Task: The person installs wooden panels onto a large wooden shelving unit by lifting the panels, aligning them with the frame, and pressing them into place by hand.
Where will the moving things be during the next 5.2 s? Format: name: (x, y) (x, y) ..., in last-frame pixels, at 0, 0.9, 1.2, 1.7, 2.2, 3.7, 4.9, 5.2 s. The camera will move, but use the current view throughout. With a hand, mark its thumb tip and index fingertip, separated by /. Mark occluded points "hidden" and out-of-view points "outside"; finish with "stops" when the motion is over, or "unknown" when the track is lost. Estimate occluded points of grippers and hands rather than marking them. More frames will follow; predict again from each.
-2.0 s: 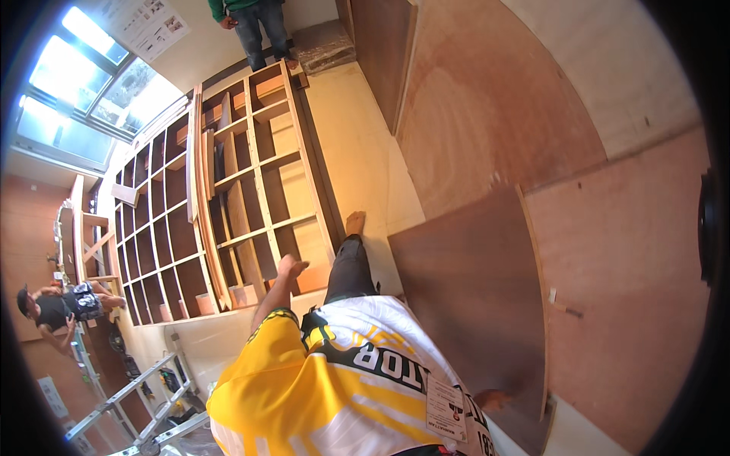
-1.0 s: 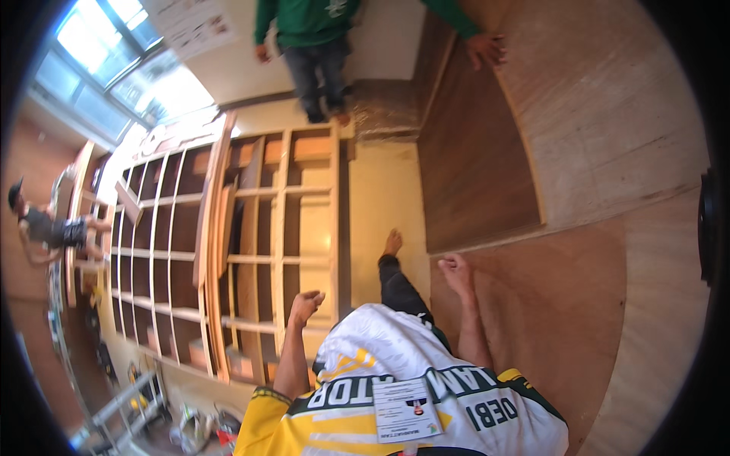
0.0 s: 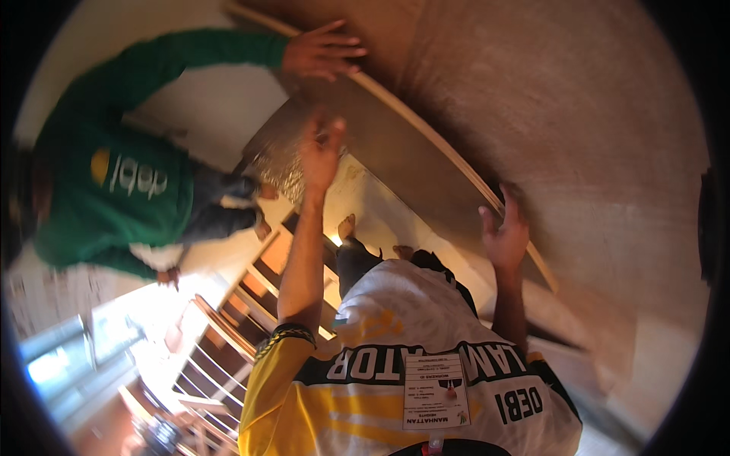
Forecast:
large dark brown wooden panel: (411, 177) (415, 200) (451, 241) (501, 297) (506, 272) (497, 264) (497, 264) (508, 266)
left hand: (342, 127)/(325, 113) (286, 75)/(308, 68) (367, 134)/(375, 125) (491, 226)/(483, 217) (494, 216)/(477, 198) (270, 266)/(270, 264) (451, 191)/(452, 182) (486, 180)/(472, 169)
right hand: (486, 210)/(505, 190) (552, 307)/(535, 288) (555, 335)/(559, 336) (588, 374)/(584, 361) (593, 353)/(586, 348) (412, 134)/(426, 116) (553, 320)/(561, 325) (576, 333)/(579, 339)

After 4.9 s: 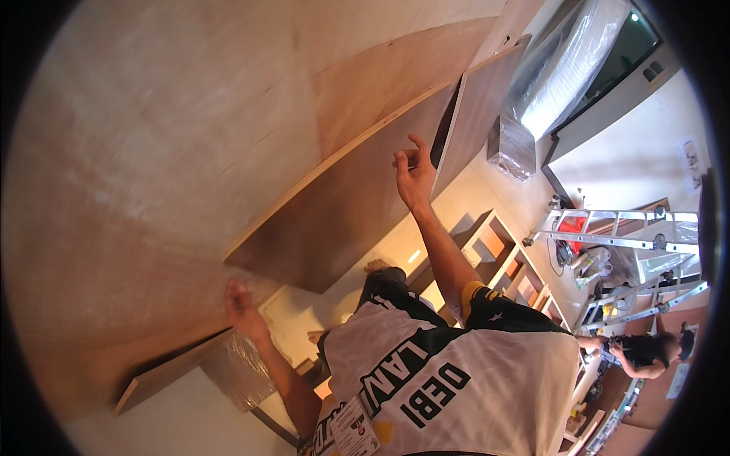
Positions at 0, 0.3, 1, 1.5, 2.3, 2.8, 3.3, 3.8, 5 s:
large dark brown wooden panel: (340, 205) (347, 193) (353, 196) (387, 234) (409, 217) (442, 184) (446, 155) (429, 151) hidden
left hand: (241, 288)/(235, 282) (220, 264)/(217, 268) (229, 303)/(221, 301) (270, 356)/(267, 326) (251, 360)/(260, 329) (275, 262)/(275, 244) (381, 209)/(364, 212) (373, 173)/(379, 172) (405, 370)/(409, 364)
right hand: (401, 152)/(410, 137) (435, 100)/(444, 92) (436, 94)/(442, 90) (509, 117)/(488, 129) (511, 119)/(492, 134) (547, 122)/(533, 128) (503, 85)/(507, 76) (450, 149)/(454, 154) (275, 268)/(275, 267)

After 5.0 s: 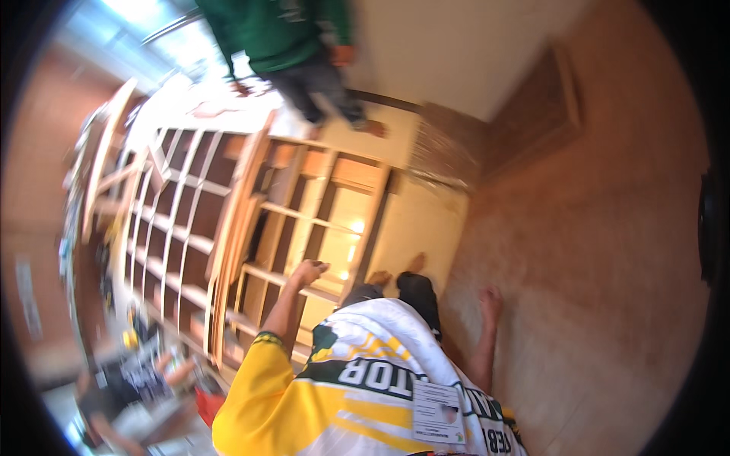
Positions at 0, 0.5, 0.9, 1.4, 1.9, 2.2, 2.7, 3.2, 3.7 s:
left hand: (327, 263)/(324, 266) (304, 163)/(292, 159) (286, 52)/(280, 32) (266, 91)/(261, 97) (333, 177)/(334, 182) (378, 164)/(373, 162) (421, 226)/(414, 220) (420, 214)/(412, 213) (410, 191)/(403, 185)
right hand: (486, 290)/(486, 288) (494, 165)/(492, 163) (488, 115)/(484, 114) (479, 127)/(478, 124) (445, 211)/(443, 225) (431, 216)/(431, 223) (421, 246)/(416, 247) (421, 238)/(419, 242) (396, 213)/(394, 216)

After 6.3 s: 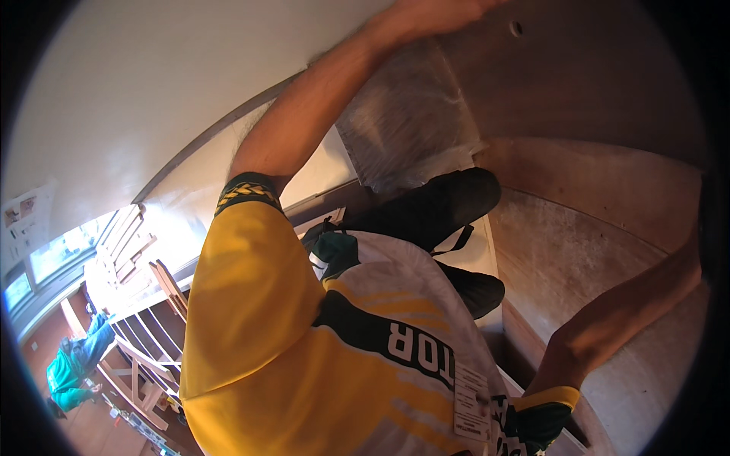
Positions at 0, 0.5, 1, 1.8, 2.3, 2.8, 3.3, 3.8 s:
dark brown wooden panel with a small round hole: (570, 74) (589, 77) (615, 83) (610, 52) (597, 27) (602, 39) (611, 31) (601, 15)

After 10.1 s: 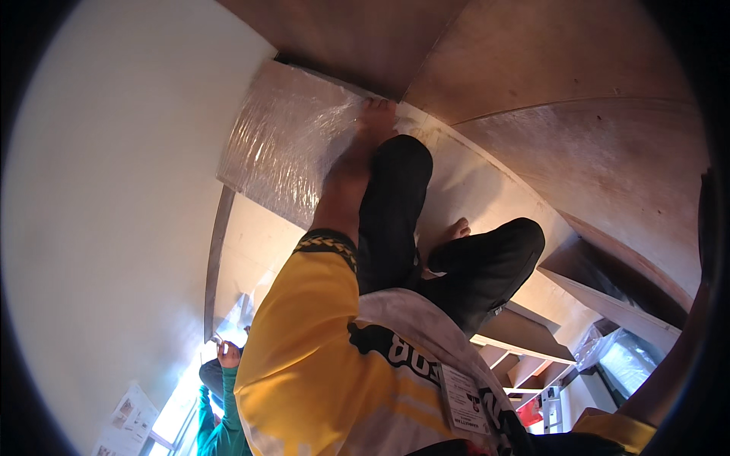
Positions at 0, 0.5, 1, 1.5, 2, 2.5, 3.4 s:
dark brown wooden panel with a small round hole: (342, 34) (355, 29) outside outside outside outside hidden
left hand: (393, 132)/(389, 108) (395, 130)/(390, 103) (430, 80)/(357, 51) (432, 75)/(358, 56) (428, 79)/(354, 58) (416, 71)/(343, 51) (428, 77)/(356, 52)

